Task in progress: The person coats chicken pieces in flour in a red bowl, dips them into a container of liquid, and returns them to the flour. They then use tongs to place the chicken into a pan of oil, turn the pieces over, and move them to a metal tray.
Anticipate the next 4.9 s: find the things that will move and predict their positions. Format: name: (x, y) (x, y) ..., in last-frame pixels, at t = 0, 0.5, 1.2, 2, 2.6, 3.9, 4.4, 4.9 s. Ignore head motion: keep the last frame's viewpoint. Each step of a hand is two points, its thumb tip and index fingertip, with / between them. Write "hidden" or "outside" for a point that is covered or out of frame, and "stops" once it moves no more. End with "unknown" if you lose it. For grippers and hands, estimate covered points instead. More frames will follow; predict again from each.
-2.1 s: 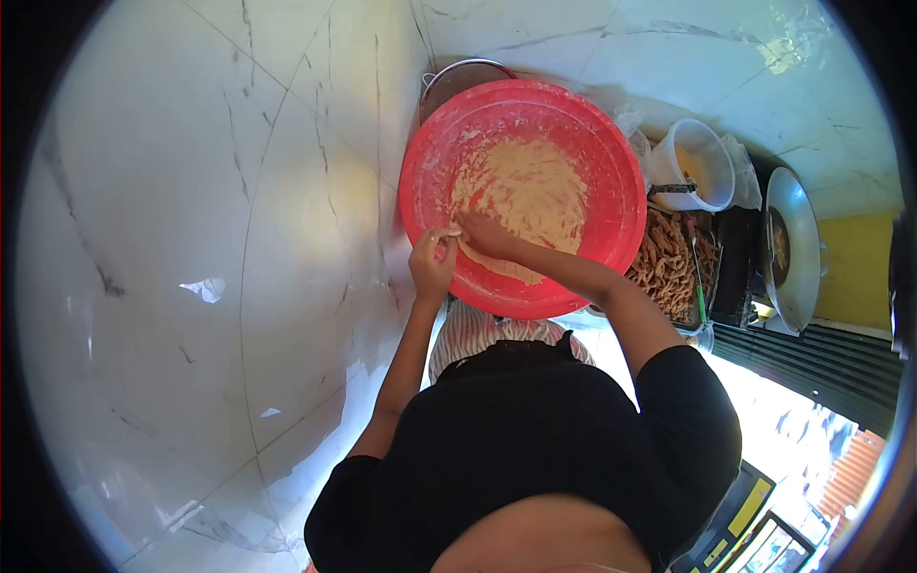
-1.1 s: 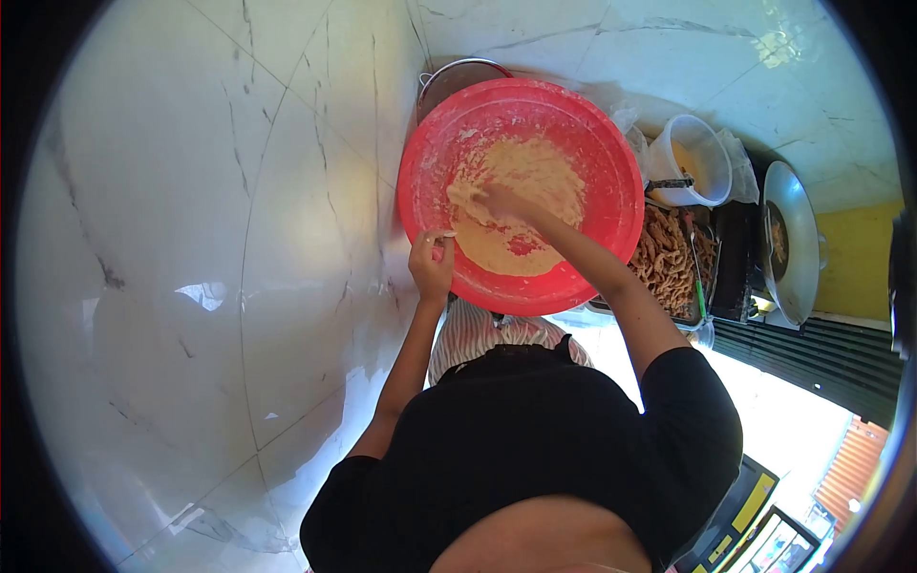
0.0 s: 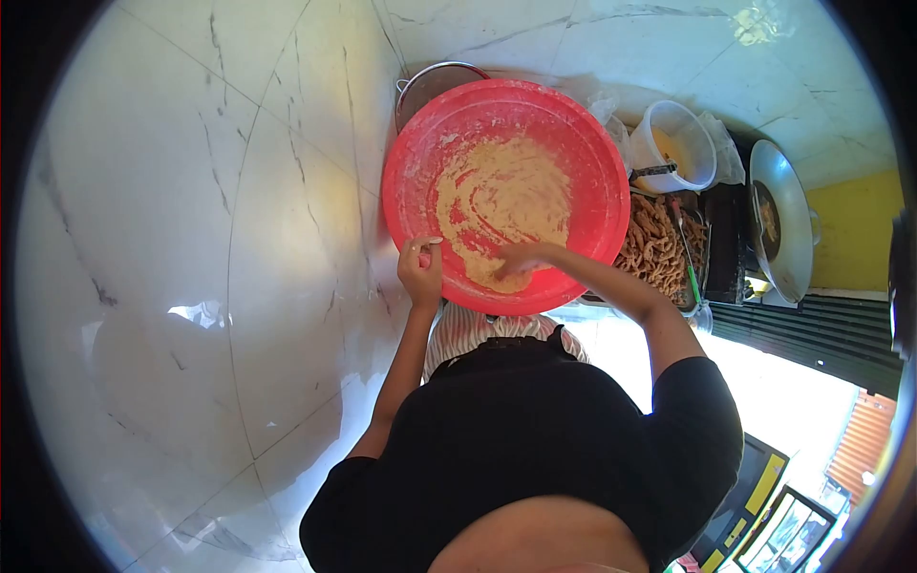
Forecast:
right hand: (499, 282)/(508, 274) (530, 263)/(524, 235) (462, 199)/(464, 187) (498, 286)/(496, 272) (534, 212)/(539, 206) (578, 205)/(579, 197) stops

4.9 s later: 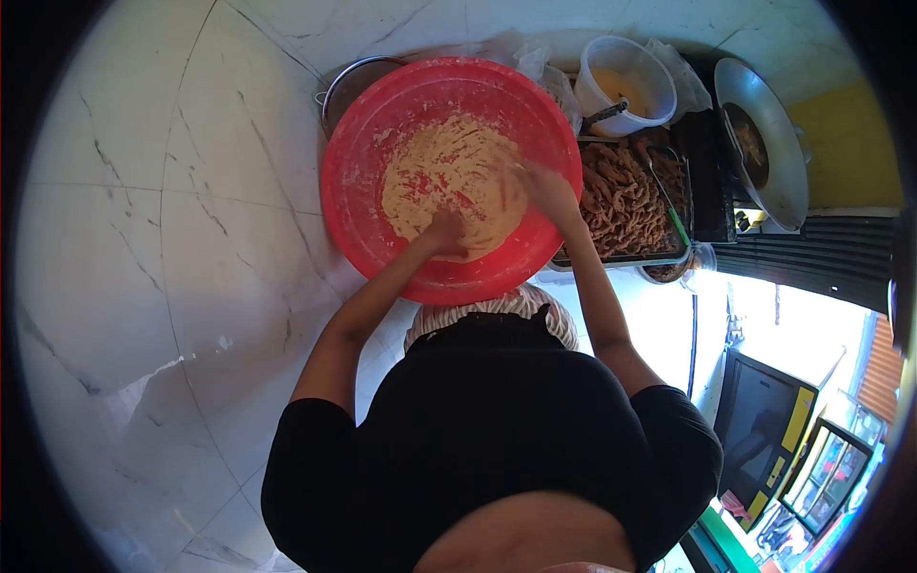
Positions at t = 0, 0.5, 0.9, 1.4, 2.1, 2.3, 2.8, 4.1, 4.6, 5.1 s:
flour-coated chicken foot: hidden hidden hidden hidden (436, 216) (434, 205) (446, 200) (437, 202) (438, 195) (451, 201)
left hand: (465, 250)/(459, 227) (493, 251)/(491, 239) (413, 214)/(404, 188) (514, 228)/(494, 215) (430, 215)/(437, 220) (424, 209)/(440, 212) (448, 212)/(456, 221) (434, 211)/(448, 221) (433, 204)/(448, 205) (449, 220)/(456, 228)
right hand: (517, 171)/(519, 167) (520, 166)/(521, 164) (519, 168)/(521, 163) (518, 170)/(521, 165) (506, 185)/(514, 178) (480, 189)/(482, 193) (448, 185)/(441, 193) (466, 184)/(461, 178) (448, 189)/(438, 191) (456, 182)/(451, 196)

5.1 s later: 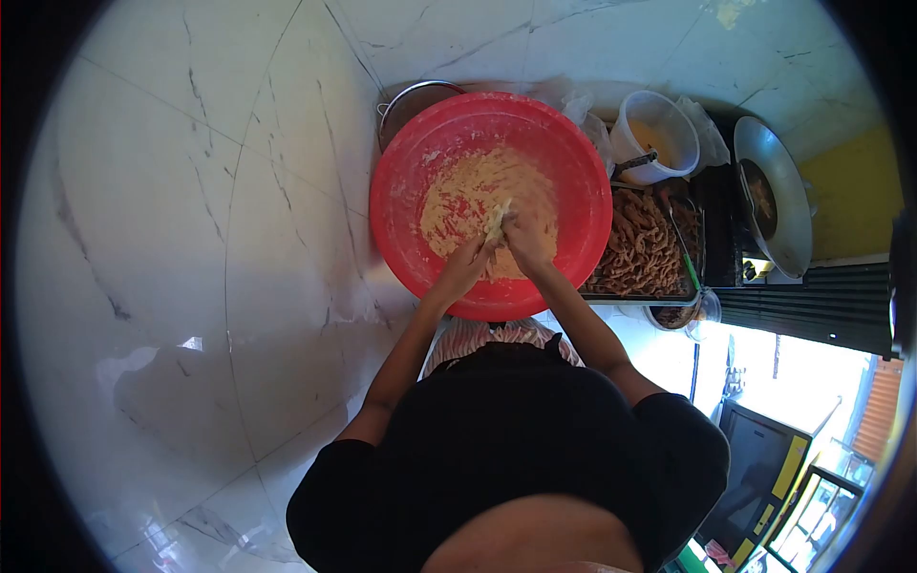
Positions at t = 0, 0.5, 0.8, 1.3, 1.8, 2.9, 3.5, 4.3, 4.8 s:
flour-coated chicken foot: (496, 223) (496, 224) (494, 227) (485, 218) (493, 216) (484, 230) (473, 223) hidden hidden
left hand: (493, 239)/(497, 249) (494, 242)/(501, 249) (489, 245)/(496, 251) (480, 231)/(489, 237) (490, 235)/(498, 239) (468, 207)/(486, 212) (470, 213)/(478, 212) (414, 236)/(419, 228) (427, 247)/(430, 244)
right hand: (503, 207)/(496, 218) (501, 207)/(492, 215) (503, 204)/(489, 213) (491, 215)/(478, 217) (500, 206)/(488, 210) (491, 237)/(493, 245) (494, 234)/(481, 236) (506, 179)/(506, 174) (497, 247)/(488, 239)

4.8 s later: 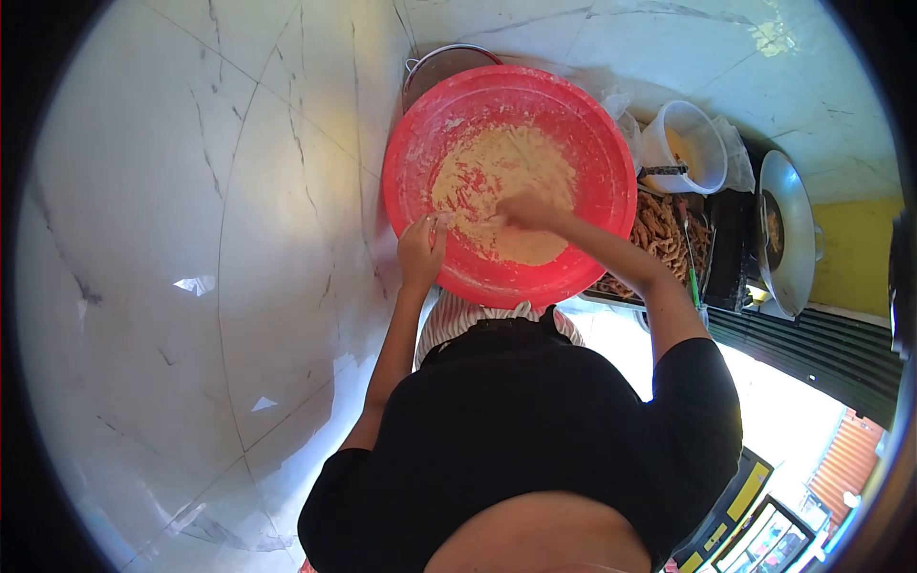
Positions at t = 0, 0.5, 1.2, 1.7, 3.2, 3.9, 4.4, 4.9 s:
flour-coated chicken foot: hidden hidden hidden (534, 200) (525, 206) (519, 212) (519, 214) (511, 214)
left hand: (444, 221)/(445, 218) (442, 221)/(445, 221) (444, 223)/(441, 222) (530, 204)/(535, 216) (526, 227)/(525, 227) (514, 205)/(529, 217) (519, 218)/(519, 233) (512, 214)/(521, 226)
right hand: (509, 228)/(500, 218) (544, 217)/(538, 205) (507, 255)/(509, 256) (543, 206)/(539, 191) (543, 180)/(521, 189) (525, 197)/(517, 208) (529, 190)/(519, 202) (527, 195)/(511, 193)

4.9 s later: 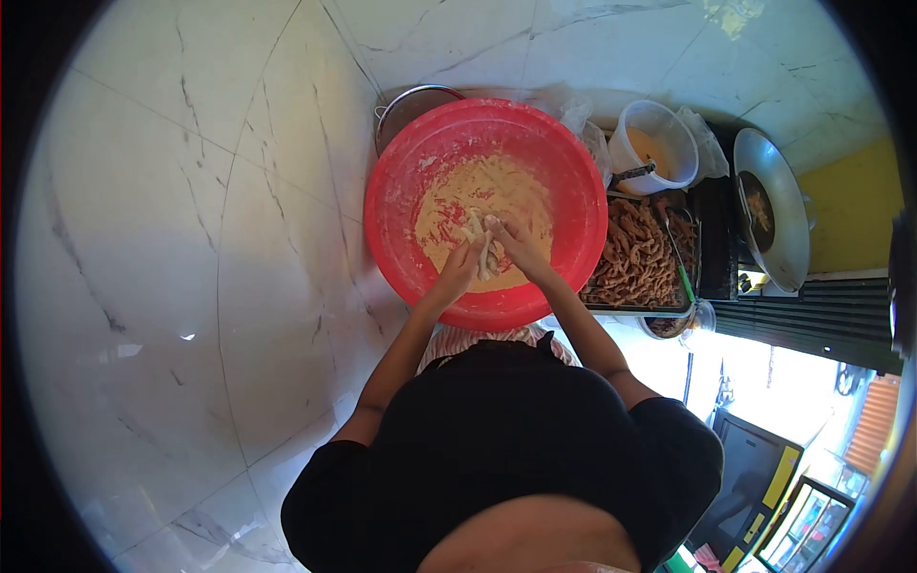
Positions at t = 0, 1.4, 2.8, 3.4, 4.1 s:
metal tongs: (633, 172) (633, 172) (649, 167) (648, 152) (462, 220)
left hand: (481, 240)/(494, 251) (432, 262)/(428, 252) (573, 245)/(568, 237) (556, 207)/(558, 204) (458, 210)/(469, 204)
right hand: (493, 220)/(480, 221) (494, 200)/(493, 210) (638, 169)/(655, 154) (639, 171)/(652, 139) (484, 245)/(483, 221)

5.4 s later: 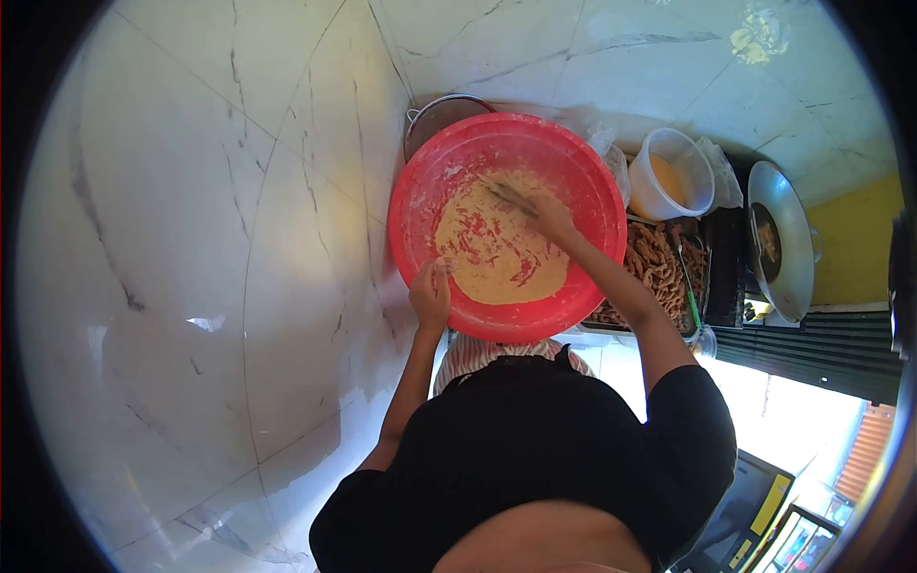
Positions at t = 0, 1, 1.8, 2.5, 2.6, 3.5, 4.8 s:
flour-coated chicken foot: (493, 188) (643, 127) (663, 155) (693, 143) (697, 144) (680, 147) (666, 140)
metal tongs: (520, 202) (670, 175) (679, 175) (710, 184) (711, 184) (698, 176) (680, 185)
left hand: (439, 262)/(448, 264) (522, 241)/(528, 247) (627, 256)/(598, 228) unknown
right hand: (528, 218)/(531, 202) (672, 209)/(681, 187) (679, 193)/(687, 185) (713, 211)/(720, 197) (709, 210)/(716, 198) (696, 199)/(702, 189) (678, 202)/(678, 197)

